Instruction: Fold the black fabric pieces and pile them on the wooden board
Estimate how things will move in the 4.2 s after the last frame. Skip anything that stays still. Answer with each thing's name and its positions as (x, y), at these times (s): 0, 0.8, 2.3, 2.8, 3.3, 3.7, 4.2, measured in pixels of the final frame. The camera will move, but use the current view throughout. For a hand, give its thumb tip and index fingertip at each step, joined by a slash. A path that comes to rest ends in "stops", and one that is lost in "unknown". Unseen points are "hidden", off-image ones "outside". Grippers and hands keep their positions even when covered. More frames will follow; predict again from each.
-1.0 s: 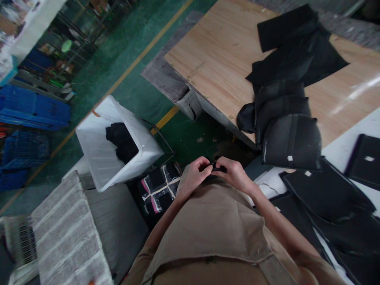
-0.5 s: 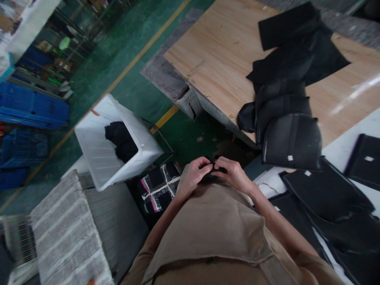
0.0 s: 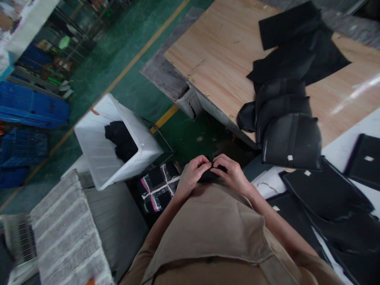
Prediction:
black fabric piece: (210, 174) (210, 171) (214, 171) (210, 170) (209, 171) (210, 171) (207, 167)
right hand: (212, 169)/(215, 170) (214, 166)/(214, 168) (211, 162)/(216, 166) (215, 165)/(218, 166) (212, 167)/(216, 168) (211, 165)/(218, 167) (227, 158)/(231, 158)

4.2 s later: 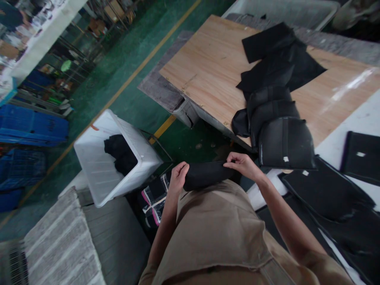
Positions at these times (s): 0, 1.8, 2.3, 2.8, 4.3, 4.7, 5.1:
black fabric piece: (206, 174) (210, 148) (207, 152) (197, 149) (235, 69) stops
black fabric piece: (287, 143) (287, 143) (287, 143) (287, 143) (286, 150) (267, 146) (251, 165)
right hand: (224, 164)/(229, 164) (242, 136)/(236, 140) (221, 138)/(221, 137) (215, 151)/(222, 158) (278, 136)/(273, 129) (278, 166)/(286, 168) (265, 166)/(269, 166)

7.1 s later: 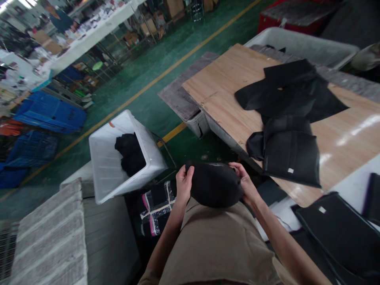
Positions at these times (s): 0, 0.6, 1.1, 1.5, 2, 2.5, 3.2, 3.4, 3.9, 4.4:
black fabric piece: (214, 184) (211, 178) (212, 179) (212, 179) (212, 179) (213, 181) (220, 189) (217, 189) (219, 196) (218, 195)
left hand: (192, 167)/(194, 170) (193, 169)/(192, 175) (190, 167)/(189, 178) (189, 168)/(187, 178) (188, 168)/(187, 179) (187, 169)/(188, 168) (215, 183)/(205, 189) (203, 184)/(194, 191) (221, 187)/(210, 191) (217, 183)/(213, 191)
right hand: (228, 176)/(231, 165) (230, 174)/(234, 178) (233, 169)/(238, 174) (235, 169)/(239, 174) (235, 170)/(242, 174) (234, 171)/(243, 175) (230, 181)/(238, 186) (230, 183)/(238, 186) (221, 188)/(222, 187) (219, 191)/(227, 189)

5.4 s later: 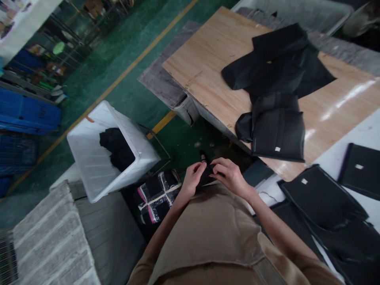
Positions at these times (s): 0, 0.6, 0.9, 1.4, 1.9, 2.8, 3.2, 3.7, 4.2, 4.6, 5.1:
left hand: (206, 163)/(206, 171) (210, 168)/(209, 170) (212, 169)/(211, 171) (212, 170)/(211, 173) (212, 172)/(211, 175) (211, 171)/(210, 174) (214, 172)/(213, 173) (214, 172)/(211, 175) (216, 176)/(210, 175) stops
right hand: (211, 174)/(215, 177) (212, 173)/(216, 176) (214, 166)/(218, 167) (215, 168)/(215, 163) (214, 170)/(214, 165) (217, 176)/(218, 175) (216, 169)/(219, 171) (215, 171)/(218, 172) (217, 172)/(221, 172) (217, 173)/(220, 173) (215, 175)/(219, 176)

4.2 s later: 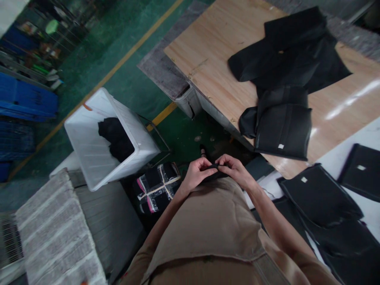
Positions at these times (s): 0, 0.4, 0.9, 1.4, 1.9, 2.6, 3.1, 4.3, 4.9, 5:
black fabric piece: (214, 173) (213, 172) (212, 173) (208, 174) (205, 168) (205, 169) (207, 171) stops
left hand: (217, 170)/(211, 170) (218, 171)/(209, 170) (217, 173)/(209, 171) (208, 166)/(206, 171) (194, 160)/(191, 166) (193, 161)/(193, 164) (204, 164)/(200, 167) (206, 166)/(200, 168) stops
right hand: (218, 167)/(222, 167) (218, 167)/(221, 168) (215, 170)/(220, 171) (213, 171)/(218, 170) (220, 161)/(223, 165) (219, 159)/(225, 163) (213, 172)/(221, 172) (219, 160)/(224, 163) stops

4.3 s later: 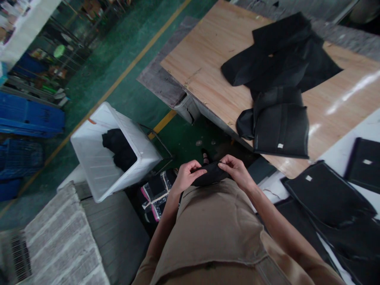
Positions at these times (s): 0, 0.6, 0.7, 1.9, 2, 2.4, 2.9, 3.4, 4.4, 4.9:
black fabric piece: (211, 173) (210, 174) (209, 175) (210, 172) (210, 172) (210, 172) (208, 172) (210, 169) (201, 157) (201, 157)
left hand: (207, 170)/(200, 173) (206, 172)/(198, 172) (206, 172)/(199, 172) (204, 172)/(195, 173) (204, 171)/(195, 173) (203, 171)/(196, 172) (203, 170)/(198, 172) (203, 169)/(198, 172) (209, 177)/(212, 181) (208, 178)/(212, 181)

